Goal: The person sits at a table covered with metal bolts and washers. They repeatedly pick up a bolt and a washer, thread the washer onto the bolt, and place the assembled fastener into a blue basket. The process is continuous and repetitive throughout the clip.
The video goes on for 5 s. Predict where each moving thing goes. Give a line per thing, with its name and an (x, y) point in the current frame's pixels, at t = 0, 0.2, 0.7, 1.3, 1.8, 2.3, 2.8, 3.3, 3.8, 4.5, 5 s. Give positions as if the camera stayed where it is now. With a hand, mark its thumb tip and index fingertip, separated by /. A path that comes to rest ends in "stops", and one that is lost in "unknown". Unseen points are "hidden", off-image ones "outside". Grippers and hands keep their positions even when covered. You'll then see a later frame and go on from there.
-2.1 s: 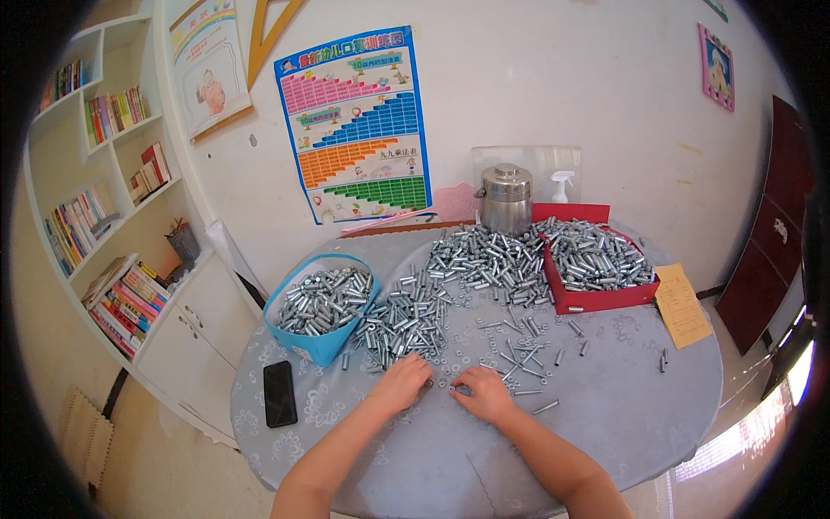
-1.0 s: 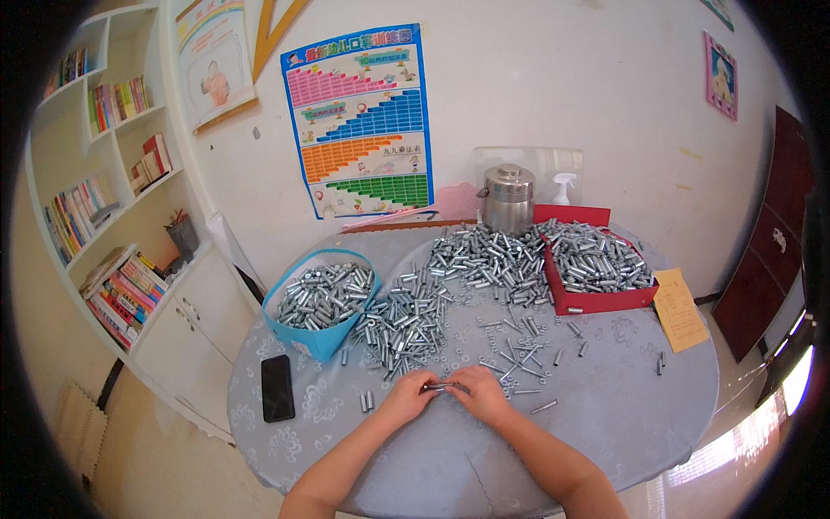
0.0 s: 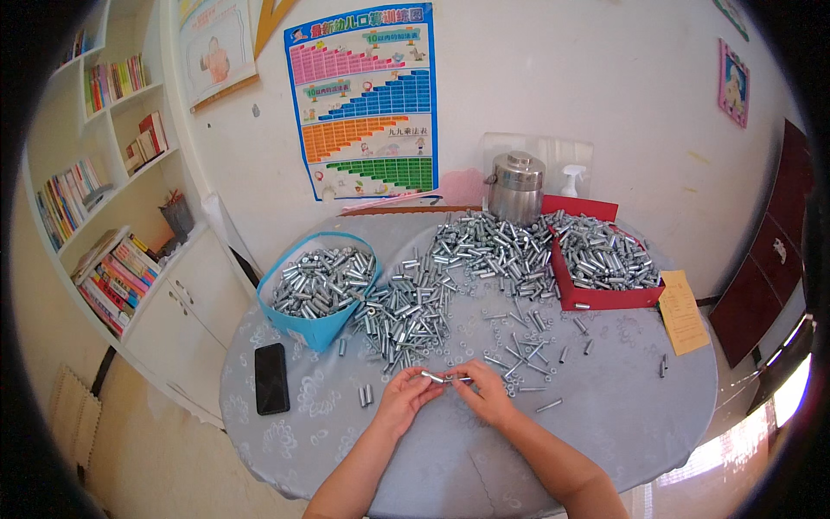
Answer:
silver metal anchor sleeve: (432, 376) (433, 378) (448, 391) (423, 378) (428, 380) (434, 383) (441, 378) stops
silver threaded bolt: (459, 379) (461, 379) (461, 384) (425, 383) (433, 383) (439, 383) (444, 375) stops
left hand: (425, 378)/(426, 370) (426, 379)/(427, 371) (450, 396)/(445, 388) (420, 374)/(424, 360) (417, 374)/(417, 371) (421, 379)/(421, 378) (427, 382)/(431, 382) (424, 381)/(427, 381) (432, 384)/(435, 385) (428, 382)/(431, 383) (425, 380)/(428, 382)
right hand: (457, 381)/(451, 372) (457, 383)/(456, 369) (458, 384)/(457, 356) (468, 380)/(473, 375) (456, 390)/(459, 384) (455, 386)/(454, 379) (472, 363)/(468, 357) (469, 376)/(474, 370) (463, 373)/(459, 371) (457, 383)/(461, 374) (458, 382)/(456, 370)

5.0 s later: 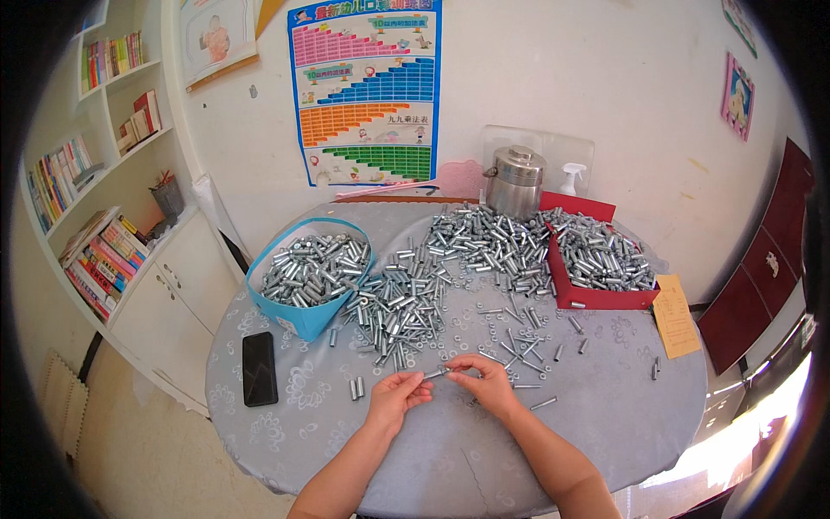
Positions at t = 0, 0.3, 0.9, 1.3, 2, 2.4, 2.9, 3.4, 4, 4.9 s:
silver metal anchor sleeve: (434, 374) (432, 376) (425, 372) (426, 371) (311, 279) hidden hidden hidden hidden hidden
silver threaded bolt: (440, 372) (438, 375) (432, 371) (431, 370) (314, 274) hidden hidden hidden hidden hidden
silver metal anchor sleeve: hidden hidden hidden hidden hidden hidden hidden (389, 351) (410, 371) (433, 388)
silver threaded bolt: hidden hidden hidden hidden hidden hidden hidden hidden (476, 384) (442, 380)
left hand: (418, 375)/(420, 377) (418, 376)/(419, 378) (411, 371)/(414, 375) (411, 371)/(414, 374) (305, 287)/(304, 283) (360, 350)/(360, 342) (386, 353)/(376, 351) (391, 357)/(388, 355) (413, 379)/(409, 366) (440, 399)/(435, 389)
right hand: (452, 377)/(450, 365) (451, 379)/(450, 368) (455, 372)/(448, 375) (455, 372)/(447, 381) (452, 379)/(447, 372) (451, 382)/(445, 372) (451, 379)/(450, 374) (478, 368)/(477, 362) (471, 390)/(468, 384) (443, 384)/(441, 375)

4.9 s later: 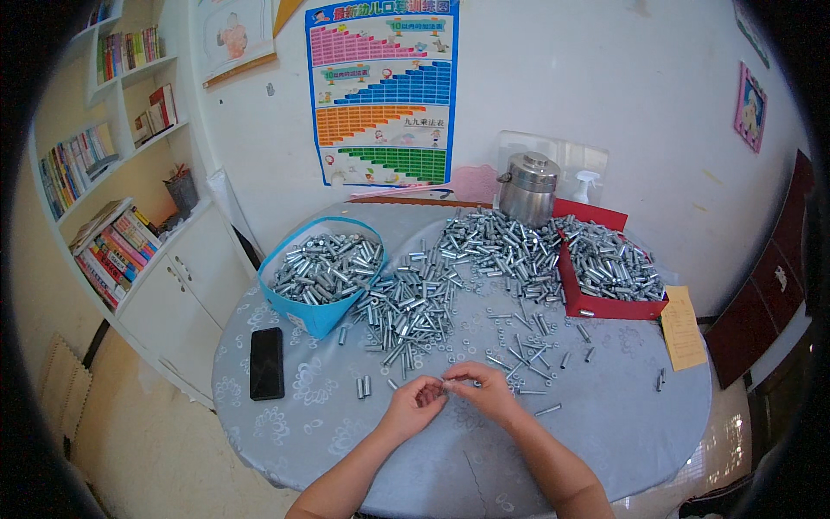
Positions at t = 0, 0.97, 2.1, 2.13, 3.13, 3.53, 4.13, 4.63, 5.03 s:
silver metal anchor sleeve: (440, 389) (423, 376) (433, 372) (433, 372) (440, 379) (437, 376) (437, 376) (440, 379) (442, 381)
silver threaded bolt: (449, 381) (429, 381) (438, 371) (438, 371) (445, 377) (442, 375) (442, 373) (447, 378) (447, 379)
left hand: (446, 401)/(442, 390) (427, 382)/(424, 366) (419, 376)/(424, 376) (419, 376)/(423, 376) (424, 381)/(428, 382) stops
right hand: (450, 386)/(449, 377) (479, 399)/(480, 388) (479, 360)/(479, 352) (478, 361)/(478, 353) (461, 372)/(457, 371) (480, 371)/(482, 363) (467, 370)/(464, 361) (462, 374)/(457, 368) (458, 378)/(459, 375)

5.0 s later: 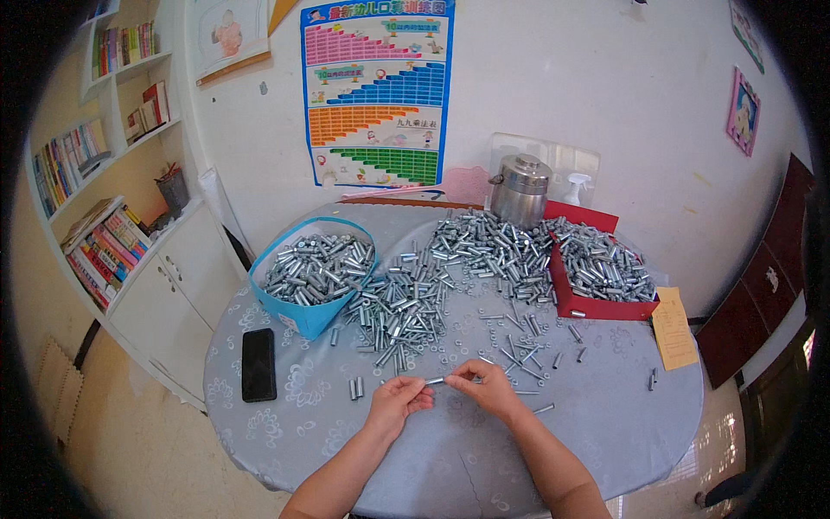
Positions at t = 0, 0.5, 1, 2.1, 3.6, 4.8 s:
left hand: (418, 381)/(421, 383) (413, 378)/(416, 381) (411, 376)/(413, 379) (419, 380)/(420, 385) (338, 320)/(337, 319) (371, 353)/(369, 345)
right hand: (451, 379)/(451, 376) (460, 365)/(451, 376) (456, 369)/(445, 375) (459, 370)/(456, 385) (469, 385)/(469, 377) (464, 376)/(467, 364)

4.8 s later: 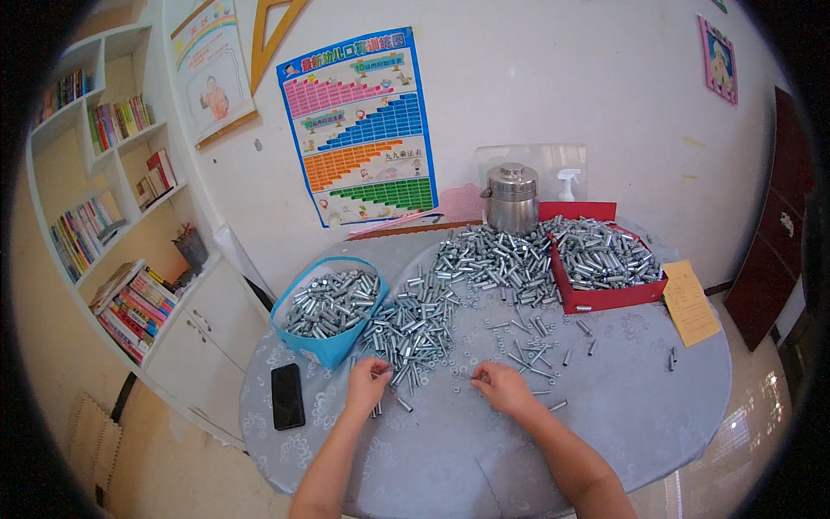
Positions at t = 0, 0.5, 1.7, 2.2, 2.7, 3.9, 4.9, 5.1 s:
silver metal anchor sleeve: (379, 374) (428, 381) (434, 390) (445, 393) stops
silver threaded bolt: (475, 379) (463, 378) (439, 396) (449, 393) (450, 386) stops
left hand: (389, 375)/(387, 368) (429, 386)/(427, 377) (433, 390)/(430, 382) (430, 391)/(432, 389) (433, 394)/(438, 394) stops
right hand: (477, 385)/(479, 373) (465, 377)/(471, 359) (501, 409)/(498, 400) (462, 395)/(463, 391) (466, 381)/(463, 370) (465, 380)/(461, 382) (465, 387)/(464, 383) (470, 379)/(469, 388)

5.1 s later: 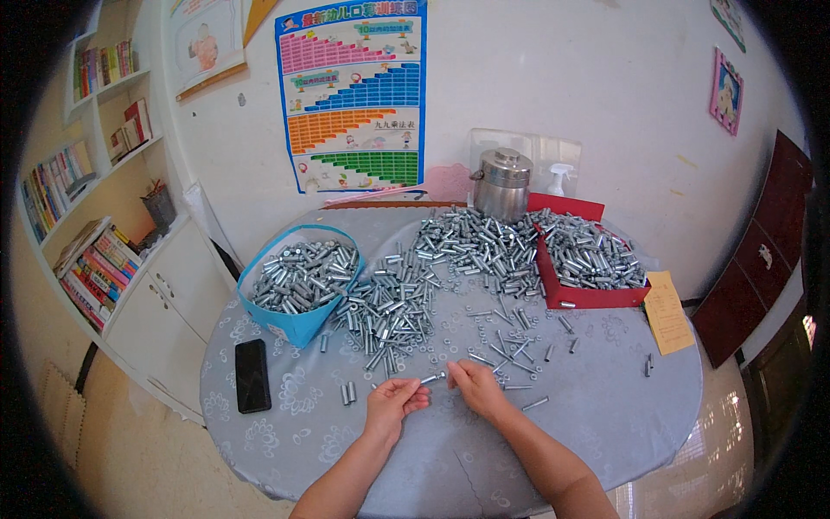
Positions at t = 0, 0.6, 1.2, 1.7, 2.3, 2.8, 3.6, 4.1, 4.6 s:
silver metal anchor sleeve: (428, 379) (421, 375) (388, 360) hidden hidden hidden hidden hidden hidden
silver threaded bolt: (433, 378) (426, 374) (392, 356) hidden hidden hidden hidden hidden hidden
small silver hex nut: (442, 375) (434, 372) (396, 354) hidden hidden hidden hidden hidden hidden
silver metal anchor sleeve: hidden hidden hidden (353, 390) (351, 387) (406, 373) (428, 386) (396, 367) (392, 367)
silver threaded bolt: hidden hidden hidden (477, 356) (471, 365) (453, 367) (433, 378) (401, 375) (399, 374)
left hand: (414, 382)/(416, 384) (405, 378)/(408, 379) (377, 367)/(378, 367) (307, 301)/(306, 297) (357, 388)/(344, 386) (398, 370)/(397, 365) (427, 393)/(421, 377) (400, 374)/(393, 361) (398, 372)/(389, 358)
right hand: (450, 369)/(447, 378) (448, 370)/(436, 372) (487, 345)/(485, 346) (477, 362)/(479, 355) (473, 359)/(476, 352) (455, 364)/(460, 347) (442, 378)/(438, 372) (444, 357)/(445, 349) (440, 359)/(442, 350)

